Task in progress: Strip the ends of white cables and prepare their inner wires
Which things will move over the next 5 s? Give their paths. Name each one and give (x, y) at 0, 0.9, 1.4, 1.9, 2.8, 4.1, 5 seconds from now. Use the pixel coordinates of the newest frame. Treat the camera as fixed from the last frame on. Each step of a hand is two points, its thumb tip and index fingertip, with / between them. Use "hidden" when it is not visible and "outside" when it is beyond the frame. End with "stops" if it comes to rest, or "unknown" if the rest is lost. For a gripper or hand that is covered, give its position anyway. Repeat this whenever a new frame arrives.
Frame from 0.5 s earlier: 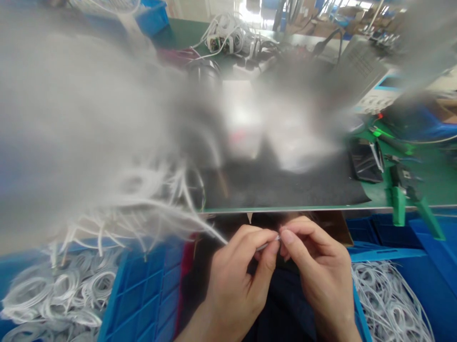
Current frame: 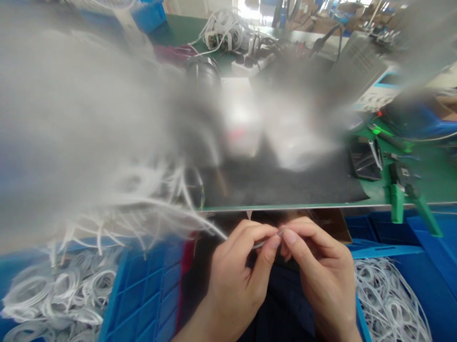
white coiled cable: (182, 210) (183, 209) (180, 210) (181, 210) (178, 209) (173, 208) (171, 207)
left hand: (273, 241)/(281, 242) (270, 243)/(278, 245) (272, 241)/(277, 241) (272, 240)/(278, 242) (267, 237)/(272, 238) (264, 237)/(270, 242) (265, 239)/(270, 244)
right hand: (284, 233)/(281, 241) (284, 231)/(283, 242) (288, 236)/(293, 237) (283, 238)/(286, 245) (286, 234)/(288, 228) (277, 236)/(278, 242) (277, 235)/(276, 242)

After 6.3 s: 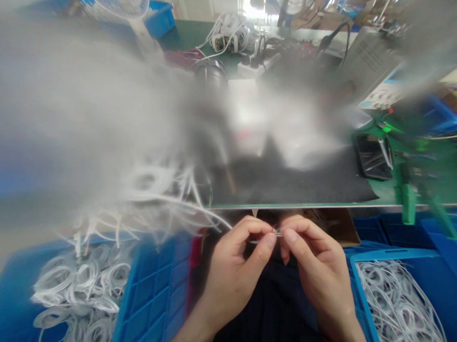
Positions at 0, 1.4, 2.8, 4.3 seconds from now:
left hand: (269, 236)/(273, 240) (267, 235)/(271, 241) (269, 236)/(275, 243) (268, 248)/(272, 251)
right hand: (285, 231)/(284, 243) (275, 236)/(277, 237) (281, 232)/(283, 243) (276, 251)/(280, 261)

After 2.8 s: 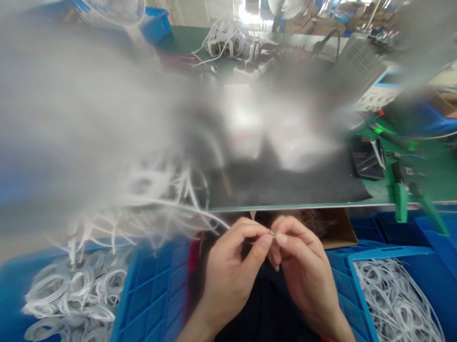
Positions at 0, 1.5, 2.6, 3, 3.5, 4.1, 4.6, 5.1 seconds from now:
left hand: (265, 238)/(271, 244) (265, 249)/(268, 253) (259, 236)/(262, 245) (261, 237)/(264, 244) (261, 238)/(265, 245) (261, 235)/(264, 244) (259, 234)/(262, 241) (261, 236)/(265, 245)
right hand: (277, 233)/(279, 244) (272, 252)/(276, 262) (281, 237)/(277, 241) (270, 237)/(270, 245) (270, 238)/(271, 239) (271, 235)/(270, 245) (266, 238)/(268, 242) (271, 238)/(271, 244)

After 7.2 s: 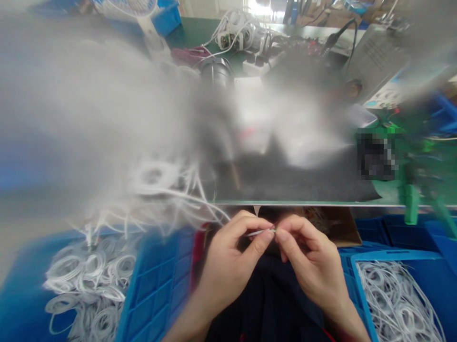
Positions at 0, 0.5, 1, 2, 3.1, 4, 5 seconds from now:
white coiled cable: (188, 197) (187, 197) (188, 197) (189, 196) (191, 195) (232, 184) (240, 186)
left hand: (268, 234)/(272, 235) (266, 231)/(269, 240) (270, 233)/(274, 241) (273, 228)/(277, 238) (279, 223)/(281, 232) (355, 200)/(357, 210) (341, 205)/(342, 214)
right hand: (279, 232)/(279, 241) (277, 236)/(278, 242) (279, 231)/(281, 231) (285, 226)/(282, 232) (291, 221)/(291, 230) (361, 200)/(357, 207) (348, 202)/(344, 212)

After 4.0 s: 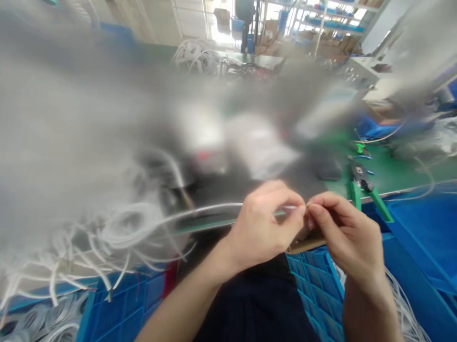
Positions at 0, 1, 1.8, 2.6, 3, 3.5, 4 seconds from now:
green-handled crimping tool: (363, 186) (363, 186) (363, 186) (338, 200) (315, 213) (303, 211) (300, 211)
left hand: (301, 210)/(304, 219) (296, 214)/(299, 222) (290, 211)/(292, 219) (287, 209)/(289, 216) (289, 214)/(292, 223) (290, 220)/(295, 228) (290, 220)/(294, 227)
right hand: (308, 208)/(308, 215) (302, 210)/(301, 219) (319, 204)/(317, 204) unknown

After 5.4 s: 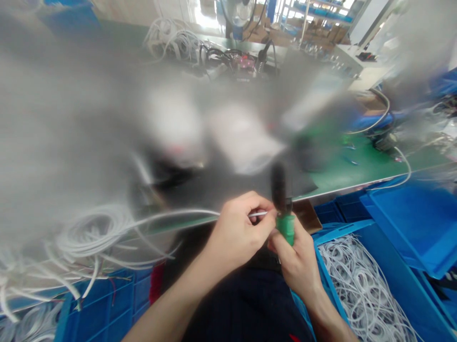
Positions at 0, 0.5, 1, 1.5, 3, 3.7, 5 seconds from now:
white coiled cable: (157, 215) (154, 215) (139, 218) stops
green-handled crimping tool: (282, 206) (335, 201) (343, 181) (329, 185) stops
left hand: (272, 214)/(277, 221) (268, 213)/(269, 221) (236, 214)/(238, 222) (232, 212)/(236, 220) (245, 220)/(247, 229) (248, 222)/(253, 232) (246, 225)/(251, 232)
right hand: (273, 228)/(271, 222) (318, 211)/(340, 204) (332, 191)/(353, 184) (285, 168)/(282, 163) (256, 174)/(256, 171) (259, 222)/(261, 216) (255, 228)/(259, 218)

